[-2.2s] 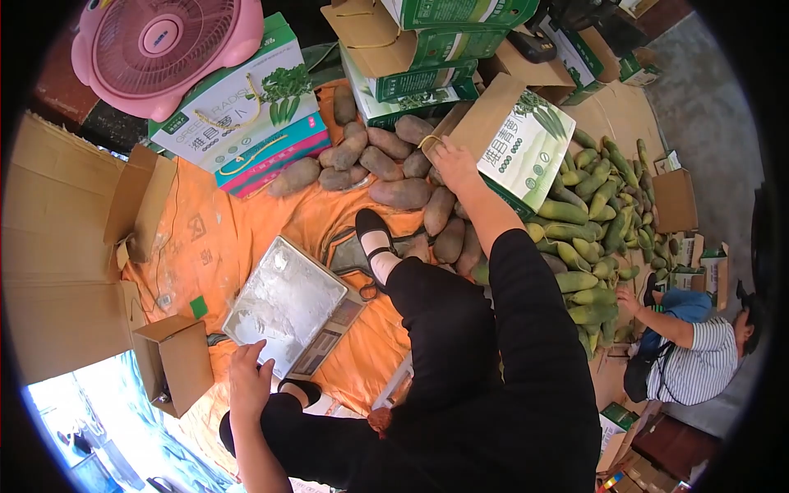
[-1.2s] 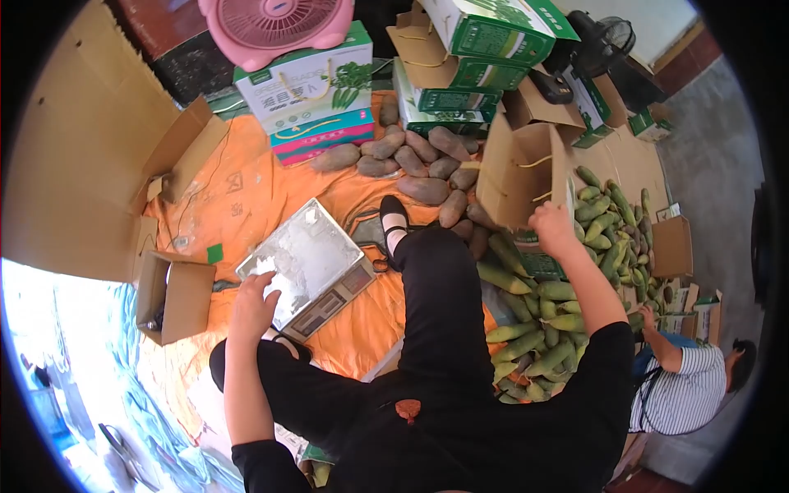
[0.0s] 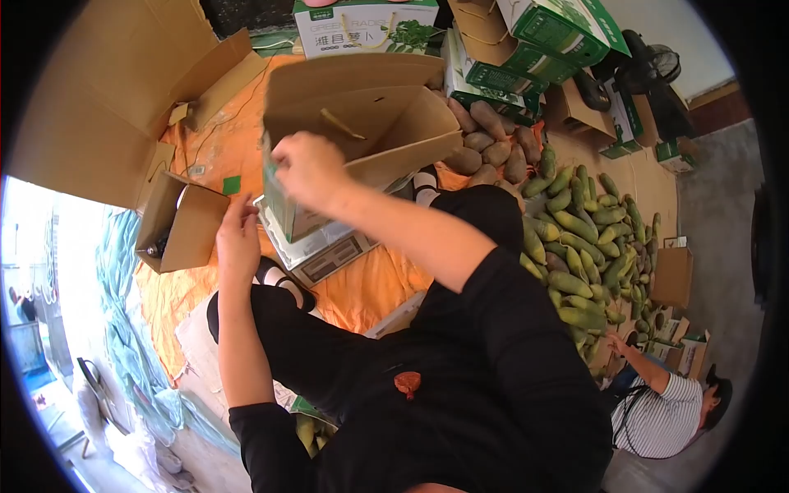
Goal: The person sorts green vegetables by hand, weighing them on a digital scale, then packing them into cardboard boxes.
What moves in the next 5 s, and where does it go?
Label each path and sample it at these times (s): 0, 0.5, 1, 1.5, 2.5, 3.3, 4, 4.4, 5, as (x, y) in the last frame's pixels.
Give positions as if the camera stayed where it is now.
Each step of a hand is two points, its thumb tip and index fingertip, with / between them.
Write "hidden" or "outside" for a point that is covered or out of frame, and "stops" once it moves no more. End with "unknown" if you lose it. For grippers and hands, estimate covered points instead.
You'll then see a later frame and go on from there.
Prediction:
green and white cardboard box: (351, 142) (317, 176) (335, 180) (329, 178) (320, 179) (315, 184) (319, 189) (323, 182) (324, 181)
green radish: (530, 266) (530, 266) (530, 266) (519, 255) (512, 271) (511, 124) (374, 169) stops
left hand: (252, 217)/(249, 195) (246, 204)/(245, 190) (325, 236)/(324, 204) (311, 242)/(315, 227) (316, 241)/(321, 227) (314, 246)/(316, 230) (318, 245)/(321, 233) stops
right hand: (284, 168)/(282, 159) (285, 219)/(280, 209) (520, 212)/(519, 207) (516, 255)/(517, 245) (490, 262)/(489, 257) (526, 128)/(553, 100) (381, 161)/(385, 149) (491, 251)/(492, 247) (482, 352)/(480, 341)

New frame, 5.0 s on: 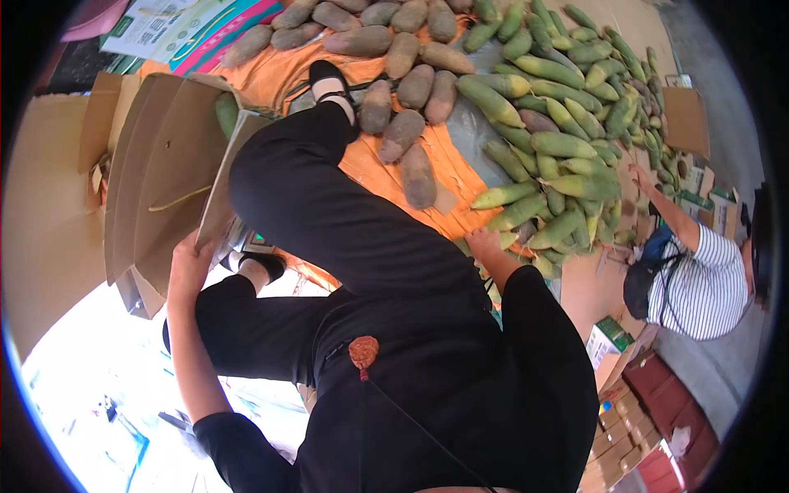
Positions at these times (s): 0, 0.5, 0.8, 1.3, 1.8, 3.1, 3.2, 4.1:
green and white cardboard box: (179, 185) (177, 191) (173, 197) (178, 201) (182, 203) (176, 200) (178, 198) (179, 192)
green radish: (469, 245) (471, 204) (423, 95) (117, 246) (219, 229) (204, 216) stops
right hand: (477, 252)/(471, 239) (475, 223)/(475, 197) (422, 133)/(422, 83) (138, 258)/(111, 232) (222, 204)/(209, 199) (155, 172)/(146, 160) (167, 134)/(158, 121) (507, 226)/(510, 228)

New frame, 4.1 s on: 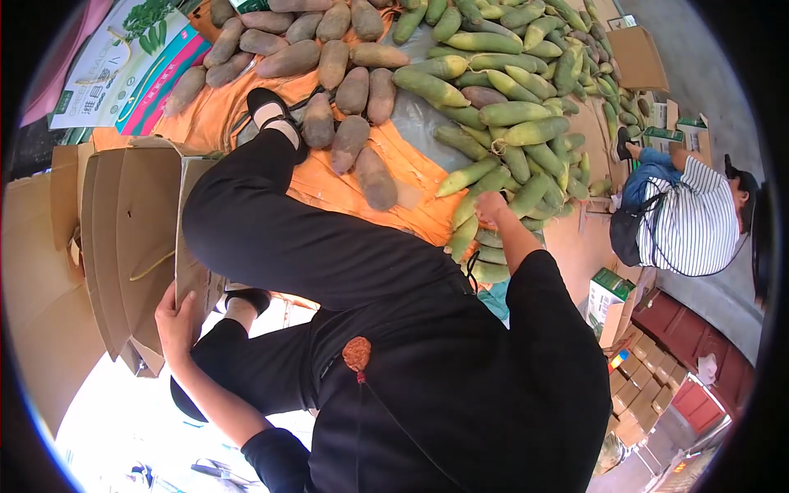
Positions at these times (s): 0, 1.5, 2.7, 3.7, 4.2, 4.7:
green radish: (489, 184) (345, 36) (185, 245) stops
green radish: (528, 197) (528, 197) (528, 197) (521, 201) (481, 182) (249, 70)
right hand: (475, 207)/(479, 207) (271, 97)/(264, 36) (210, 163)/(204, 153) (525, 181)/(550, 187) (477, 197)/(490, 175) (247, 85)/(267, 3)

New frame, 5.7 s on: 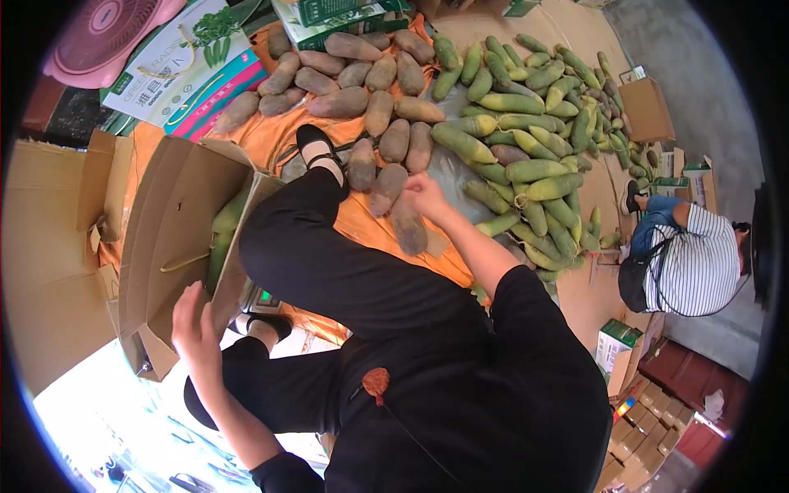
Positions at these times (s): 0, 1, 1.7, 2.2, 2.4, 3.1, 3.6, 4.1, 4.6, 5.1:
green radish: (229, 216) (229, 216) (229, 216) (229, 216) (229, 216) (229, 216) (215, 226) (224, 227) (229, 217) (235, 207)
green radish: (554, 187) (553, 188) (497, 162) (217, 171) (202, 238) (226, 269) stops
left hand: (208, 310)/(200, 288) outside/(437, 491) outside (203, 356)/(182, 339) (237, 328)/(209, 309) (238, 313)/(205, 294) (239, 311)/(205, 292) (245, 315)/(209, 294) (241, 309)/(208, 291) (232, 299)/(200, 284)
right hand: (405, 192)/(405, 187) (539, 179)/(536, 191) (490, 179)/(485, 178) (243, 197)/(221, 162) (209, 242)/(196, 218) (214, 164)/(208, 157) (226, 224)/(222, 214) (246, 218)/(236, 209) (159, 243)/(149, 235) (383, 167)/(381, 154)

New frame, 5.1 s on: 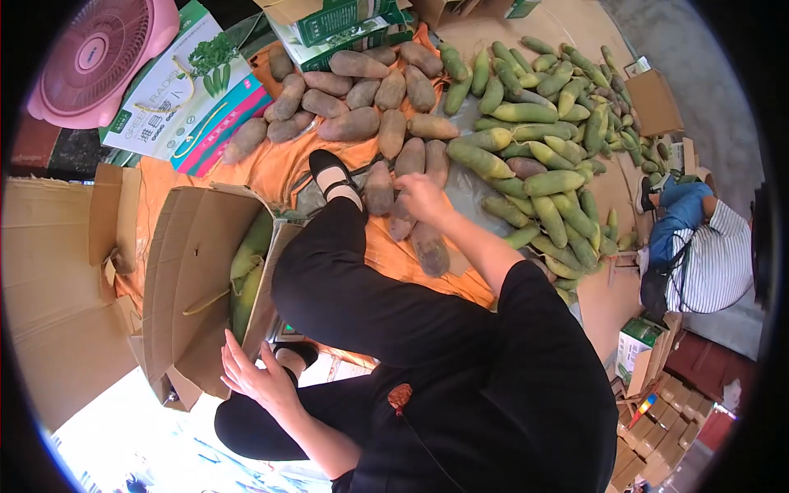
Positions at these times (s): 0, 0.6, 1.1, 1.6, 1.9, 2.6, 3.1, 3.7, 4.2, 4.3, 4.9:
green radish: (480, 160) (472, 157) (461, 166) (387, 127) (236, 202) (223, 311) stops
green radish: (521, 235) (521, 235) (521, 235) (521, 235) (521, 235) (521, 235) (521, 235) (514, 242) (515, 241) (516, 239) (510, 216)
left hand: (261, 345)/(228, 333) (264, 344)/(234, 330) (264, 347)/(232, 333) (265, 355)/(233, 338) (267, 358)/(235, 341) (269, 360)/(237, 343) (267, 354)/(243, 337) (248, 355)/(234, 343) (249, 351)/(236, 339) (250, 352)/(237, 341) (250, 364)/(236, 356)
right hand: (402, 195)/(399, 182) (459, 163)/(457, 138) (446, 182)/(443, 160) (371, 149)/(374, 102) (196, 296)/(137, 263) (174, 333)/(153, 323) (415, 261)/(415, 252) (480, 261)/(477, 255) (482, 264)/(479, 261) (482, 261)/(481, 258) (507, 193)/(507, 205)

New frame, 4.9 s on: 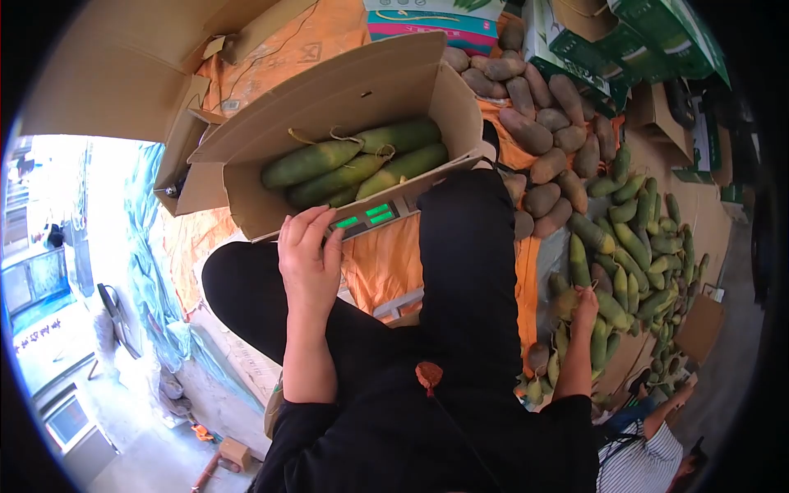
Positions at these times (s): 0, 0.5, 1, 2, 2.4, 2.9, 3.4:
green and white cardboard box: (339, 142) (328, 146) (329, 145) (367, 138) (360, 142) (344, 153) (341, 152)
green radish: (567, 302) (581, 143) (404, 173) stops
green radish: hidden hidden hidden (563, 291) (558, 294) (588, 225) (478, 85)
right hand: (586, 285)/(577, 293) (693, 174)/(668, 194) (398, 111)/(394, 99) (556, 288)/(561, 277) (550, 297)/(556, 283) (583, 233)/(599, 210) (548, 70)/(549, 28)

